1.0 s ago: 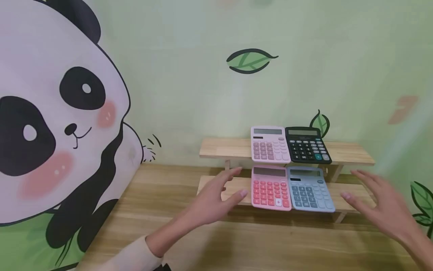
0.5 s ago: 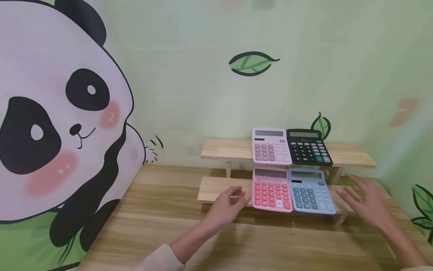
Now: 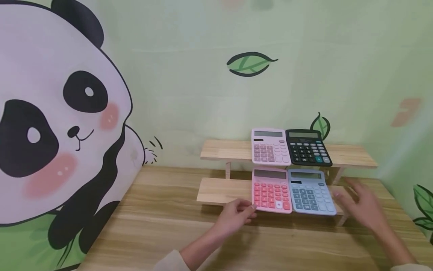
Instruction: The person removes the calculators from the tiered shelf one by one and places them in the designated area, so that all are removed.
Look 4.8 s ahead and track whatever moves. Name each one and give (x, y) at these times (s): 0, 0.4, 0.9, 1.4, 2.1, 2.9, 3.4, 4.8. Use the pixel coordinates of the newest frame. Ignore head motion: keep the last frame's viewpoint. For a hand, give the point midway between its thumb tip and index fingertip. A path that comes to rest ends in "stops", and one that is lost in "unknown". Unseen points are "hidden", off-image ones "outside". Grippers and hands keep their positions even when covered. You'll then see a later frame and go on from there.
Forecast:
bright pink calculator: (271, 190) (272, 190) (272, 191) (267, 195) (266, 197) (243, 210) (218, 226) (214, 234)
left hand: (248, 199) (248, 197) (248, 197) (249, 204) (249, 201) (225, 208) (202, 223) (198, 230)

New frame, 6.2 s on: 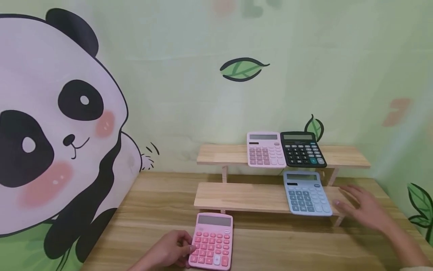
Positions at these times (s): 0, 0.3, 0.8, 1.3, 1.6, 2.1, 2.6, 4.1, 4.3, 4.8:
bright pink calculator: (212, 241) (213, 241) (214, 230) stops
pale pink calculator: (265, 149) (265, 149) (265, 149) (265, 149) (265, 149) (265, 150) (260, 156) (260, 220) (262, 232) (262, 240)
left hand: (194, 239) (195, 236) (217, 197) (240, 167) (247, 164) (248, 161) (240, 164) (242, 216) (245, 227) (246, 236)

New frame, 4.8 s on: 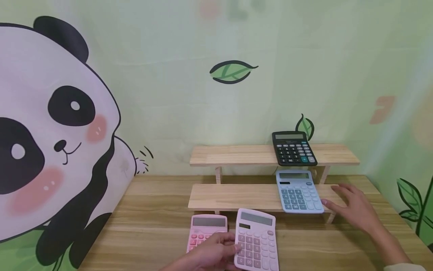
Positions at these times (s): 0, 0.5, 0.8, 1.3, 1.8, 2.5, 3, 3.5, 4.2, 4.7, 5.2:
pale pink calculator: (256, 240) (255, 240) (255, 241) (254, 242) (254, 243) (249, 244) (249, 246) (252, 249) (251, 257) stops
left hand: (240, 236) (239, 235) (238, 235) (239, 238) (237, 240) (229, 244) (229, 244) (230, 242) (254, 210) (270, 197) (276, 204)

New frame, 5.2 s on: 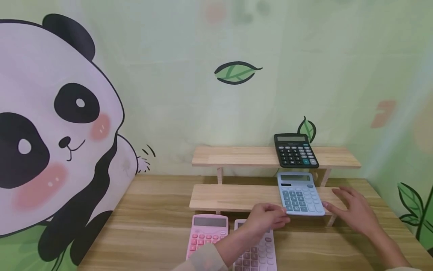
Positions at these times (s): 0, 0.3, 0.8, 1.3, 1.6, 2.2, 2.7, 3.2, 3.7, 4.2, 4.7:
light blue calculator: (300, 193) (300, 194) (300, 194) (301, 193) (298, 198) (296, 201) (297, 206) (307, 241) (305, 246) (302, 245) (301, 247)
left hand: (277, 205) (278, 202) (278, 202) (278, 202) (277, 206) (276, 203) (276, 205) (285, 241) (283, 247) (282, 246) (277, 249)

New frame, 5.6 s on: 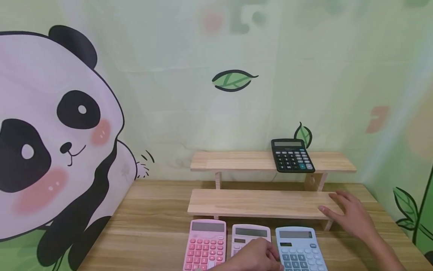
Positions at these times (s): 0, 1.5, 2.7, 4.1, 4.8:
black calculator: (292, 156) (292, 156) (292, 156) (290, 167) (279, 175)
left hand: (273, 256) (274, 168) (273, 166) (268, 172) (257, 178)

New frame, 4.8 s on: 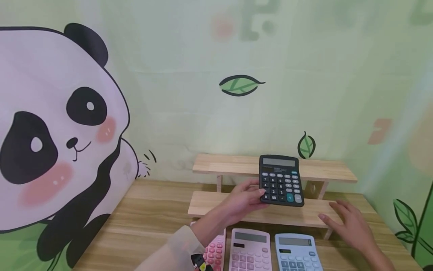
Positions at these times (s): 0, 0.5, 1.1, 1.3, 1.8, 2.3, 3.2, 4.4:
black calculator: (281, 180) (261, 197) (238, 210) (231, 212) (213, 220) (206, 223) (242, 212) (257, 209)
left hand: (259, 182) (240, 196) (219, 209) (213, 211) (198, 219) (190, 223) (224, 210) (238, 208)

